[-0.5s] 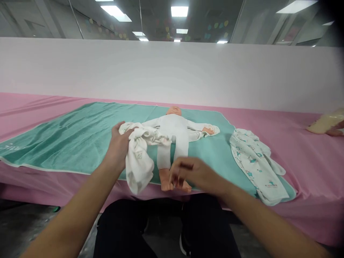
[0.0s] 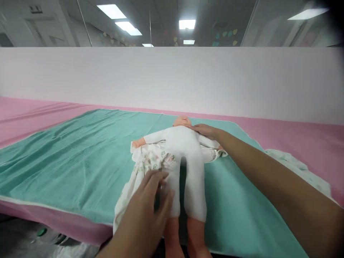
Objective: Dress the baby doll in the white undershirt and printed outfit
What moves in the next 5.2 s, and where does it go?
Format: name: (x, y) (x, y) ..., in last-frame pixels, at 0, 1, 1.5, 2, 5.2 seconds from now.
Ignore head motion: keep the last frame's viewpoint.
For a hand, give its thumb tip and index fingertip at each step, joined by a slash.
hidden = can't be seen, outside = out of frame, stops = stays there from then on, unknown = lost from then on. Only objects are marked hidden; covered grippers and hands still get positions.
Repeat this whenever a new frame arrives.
baby doll with white cloth body: (183, 145) (144, 118) (116, 128) stops
white baby shirt with teal print: (296, 168) (296, 168) (296, 168) (296, 168) outside
white baby undershirt: (211, 152) (211, 152) (211, 152) (184, 149) hidden
right hand: (190, 127)/(190, 131) (165, 106)/(160, 113) (133, 123)/(134, 114) (213, 146)/(219, 140) (284, 189)/(279, 186)

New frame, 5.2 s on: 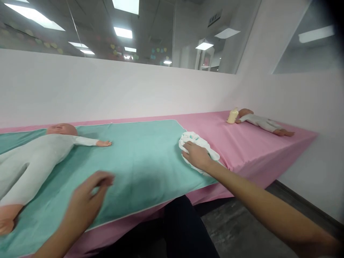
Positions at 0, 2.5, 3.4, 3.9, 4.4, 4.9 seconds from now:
white baby shirt with teal print: (196, 147) (142, 175) (139, 149) (136, 151) (133, 159) (132, 157)
left hand: (127, 167)/(128, 167) (98, 164)/(89, 172) (136, 161)/(135, 157) (117, 169)/(118, 170) (119, 164)/(120, 168) (104, 160)/(100, 157)
right hand: (183, 151)/(183, 151) (172, 146)/(183, 147) (146, 158)/(144, 149) (166, 153)/(167, 155) (159, 158)/(159, 158) (145, 146)/(150, 144)

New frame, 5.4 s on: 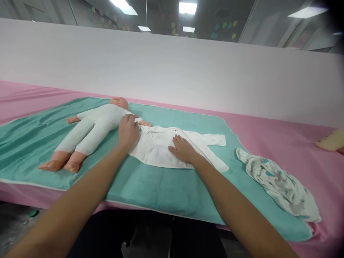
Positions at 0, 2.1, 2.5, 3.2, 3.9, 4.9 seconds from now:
baby doll with white cloth body: (106, 118) (183, 136) (182, 139) (181, 142) (188, 142) (181, 136)
white baby shirt with teal print: (169, 148) (150, 147) (155, 153) (159, 154) (159, 149) (154, 146)
left hand: (137, 122)/(139, 118) (181, 147)/(181, 138) (151, 126)/(152, 127) (143, 131)/(146, 129) (143, 129)/(145, 126) (152, 122)/(154, 127)
right hand: (169, 147)/(173, 138) (197, 132)/(189, 134) (196, 133)/(193, 139) (152, 139)/(156, 135) (160, 129)/(167, 128) (187, 139)/(188, 135)

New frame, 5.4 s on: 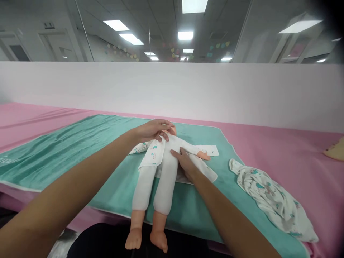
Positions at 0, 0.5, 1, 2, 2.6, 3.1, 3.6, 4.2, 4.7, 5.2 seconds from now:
baby doll with white cloth body: (168, 147) (160, 152) (159, 144) (160, 147) (157, 147) (161, 148) (167, 146) stops
white baby shirt with teal print: (154, 153) (181, 162) (182, 164) (185, 160) (165, 148) (162, 149) (167, 146) stops
left hand: (172, 127)/(173, 130) (180, 141)/(177, 139) (186, 141)/(189, 141) (193, 147)/(192, 143) (163, 132)/(163, 131) (152, 142)/(154, 149) (144, 145)/(146, 140) (123, 142)/(126, 141) (124, 144)/(124, 138) (153, 167)/(155, 163)
right hand: (173, 151)/(174, 147) (170, 155)/(170, 141) (190, 150)/(192, 149) (195, 140)/(195, 139) (170, 163)/(160, 149) (175, 149)/(175, 154) (192, 148)/(191, 151) (208, 146)/(210, 148) (206, 148)/(208, 145) (182, 166)/(182, 168)

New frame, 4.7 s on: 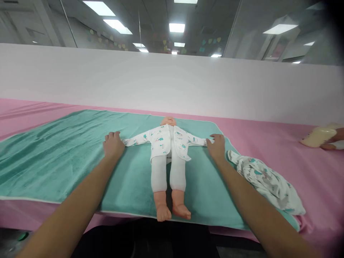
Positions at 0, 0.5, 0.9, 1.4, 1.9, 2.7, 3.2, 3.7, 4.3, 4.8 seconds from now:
white baby shirt with teal print: (169, 141) (171, 142) (172, 142) (173, 142) (166, 139) (163, 142) (165, 143) (168, 149) stops
white baby pants with teal print: (269, 182) (269, 182) (269, 182) (269, 182) (269, 182) (269, 182) (269, 182) (287, 195) hidden outside
left hand: (122, 140)/(121, 134) (157, 163)/(158, 159) (151, 152)/(150, 157) (154, 150)/(158, 143) (165, 157)/(163, 162) (162, 158)/(161, 162) (161, 160)/(158, 166) (176, 202)/(171, 209) unknown
right hand: (207, 141)/(208, 138) (186, 159)/(186, 161) (187, 159)/(186, 156) (191, 158)/(186, 147) (181, 140)/(175, 135) (168, 124)/(170, 128) (212, 170)/(209, 161) (310, 189)/(320, 203) unknown

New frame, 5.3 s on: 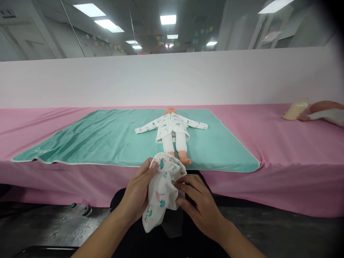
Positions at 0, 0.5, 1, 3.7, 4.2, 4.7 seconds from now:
white baby pants with teal print: (163, 188) (180, 193) (188, 190) (190, 188) (192, 173) (184, 161)
left hand: (158, 163)/(164, 165) (166, 179)/(164, 167) (173, 175)/(161, 176) unknown
right hand: (180, 197)/(174, 184) (194, 179)/(189, 181) (207, 169)/(205, 179) (188, 193)/(186, 195) (200, 168)/(192, 166) (192, 153)/(187, 151)

